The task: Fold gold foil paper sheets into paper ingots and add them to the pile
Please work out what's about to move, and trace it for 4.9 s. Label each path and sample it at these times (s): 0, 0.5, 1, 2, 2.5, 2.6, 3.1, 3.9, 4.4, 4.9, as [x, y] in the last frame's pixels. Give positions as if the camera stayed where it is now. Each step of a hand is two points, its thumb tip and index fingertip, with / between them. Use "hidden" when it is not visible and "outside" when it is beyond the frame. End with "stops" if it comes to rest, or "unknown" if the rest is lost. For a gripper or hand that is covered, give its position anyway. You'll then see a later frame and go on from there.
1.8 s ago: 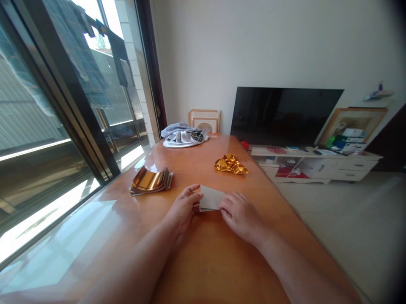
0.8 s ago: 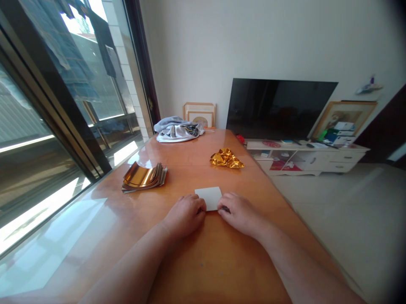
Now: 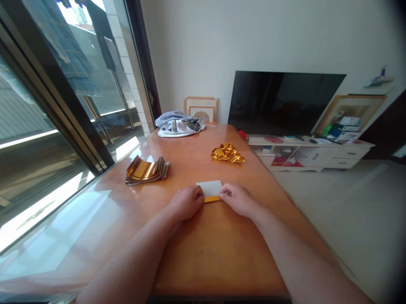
left hand: [203, 198]/[202, 201] [202, 198]/[203, 201] [202, 199]/[203, 201] [202, 198]/[212, 195] [213, 206]/[215, 206] [213, 205]/[216, 206] [210, 207]/[212, 208] [215, 215]/[213, 210] [206, 221]/[200, 214] [209, 213]/[212, 200]
right hand: [222, 196]/[223, 198] [224, 197]/[223, 199] [225, 197]/[223, 198] [224, 198]/[224, 196] [228, 198]/[226, 195] [232, 195]/[230, 194] [219, 208]/[218, 200] [216, 213]/[219, 198] stops

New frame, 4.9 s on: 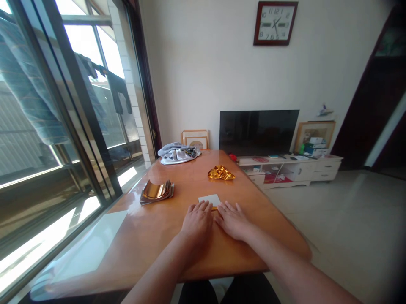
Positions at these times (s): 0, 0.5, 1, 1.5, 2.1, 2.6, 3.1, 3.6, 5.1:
gold foil paper sheet with white back: [210, 203] [210, 203] [210, 203] [210, 202] [206, 203] [207, 203] [213, 204] [221, 202] [217, 224]
left hand: [211, 215]/[213, 207] [217, 218]/[218, 212] [216, 219]/[216, 212] [216, 219]/[215, 212] [217, 220]/[214, 212] [217, 220]/[214, 212] [215, 220]/[215, 212] [211, 207]/[205, 202] [207, 221]/[213, 222]
right hand: [217, 217]/[218, 208] [217, 217]/[216, 207] [217, 217]/[217, 207] [224, 200]/[223, 206] [207, 202]/[210, 195] [206, 204]/[209, 197] [209, 201]/[211, 199] unknown

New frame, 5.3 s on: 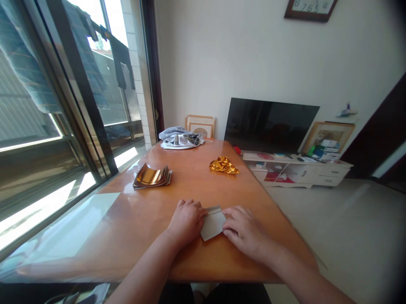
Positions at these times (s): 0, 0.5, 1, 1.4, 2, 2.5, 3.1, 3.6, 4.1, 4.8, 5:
gold foil paper sheet with white back: [213, 223] [208, 214] [211, 215] [211, 215] [211, 213] [212, 214] [212, 206] [211, 205] [209, 205] stops
left hand: [203, 216]/[207, 219] [207, 218]/[206, 217] [204, 215]/[207, 213] [203, 215]/[205, 221] [208, 226]/[214, 225] [207, 226]/[211, 226] [211, 219]/[211, 219] [209, 218]/[214, 217] [206, 216]/[205, 220] stops
right hand: [227, 229]/[226, 235] [219, 215]/[220, 219] [219, 211]/[222, 209] [219, 210]/[222, 211] [219, 209]/[221, 213] [221, 207]/[219, 208] [225, 200]/[221, 199] [218, 212]/[213, 211] [219, 212]/[213, 210] stops

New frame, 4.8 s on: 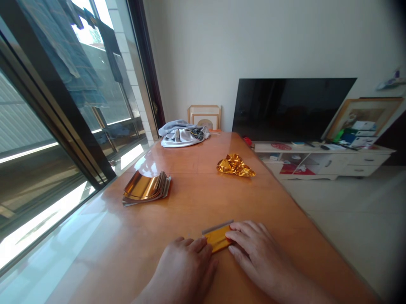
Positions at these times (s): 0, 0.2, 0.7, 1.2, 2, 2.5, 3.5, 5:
left hand: [216, 260]/[213, 264] [216, 259]/[214, 265] [218, 264]/[215, 261] [218, 262]/[218, 258] [218, 261]/[218, 257] [216, 261]/[215, 262] [225, 265]/[222, 255] [225, 252]/[217, 246]
right hand: [236, 247]/[226, 238] [236, 247]/[227, 238] [237, 247]/[227, 235] [240, 244]/[231, 238] [239, 245]/[232, 232] [240, 245]/[232, 233] [237, 248]/[233, 234] [233, 239]/[235, 239]

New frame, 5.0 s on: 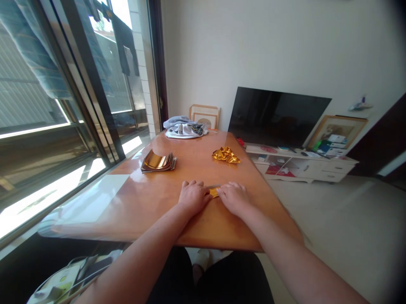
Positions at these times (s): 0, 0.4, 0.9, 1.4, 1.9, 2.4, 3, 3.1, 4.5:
gold foil paper sheet with white back: [214, 193] [214, 190] [216, 192] [216, 193] [213, 192] [213, 193] [213, 191] [214, 192] [205, 193]
left hand: [213, 195]/[208, 195] [213, 196]/[210, 194] [213, 196]/[209, 197] [213, 196]/[208, 196] [208, 196]/[208, 195] [203, 195]/[208, 190] [206, 197]/[207, 196] [206, 197]/[206, 197] [196, 195]/[203, 193]
right hand: [219, 190]/[220, 194] [216, 194]/[220, 195] [224, 192]/[226, 185] [231, 188]/[228, 186] [217, 200]/[215, 203] [213, 209]/[206, 203] [216, 203]/[216, 203] [221, 200]/[219, 200] [209, 198]/[209, 198]

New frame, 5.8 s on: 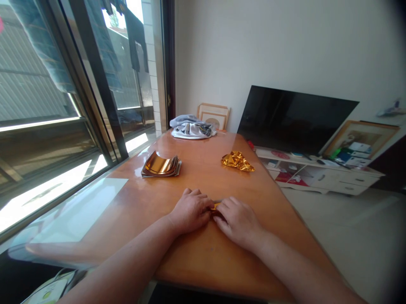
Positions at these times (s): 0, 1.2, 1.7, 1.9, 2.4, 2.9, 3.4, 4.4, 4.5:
right hand: [218, 216]/[218, 215] [222, 207]/[220, 209] [222, 208]/[218, 209] stops

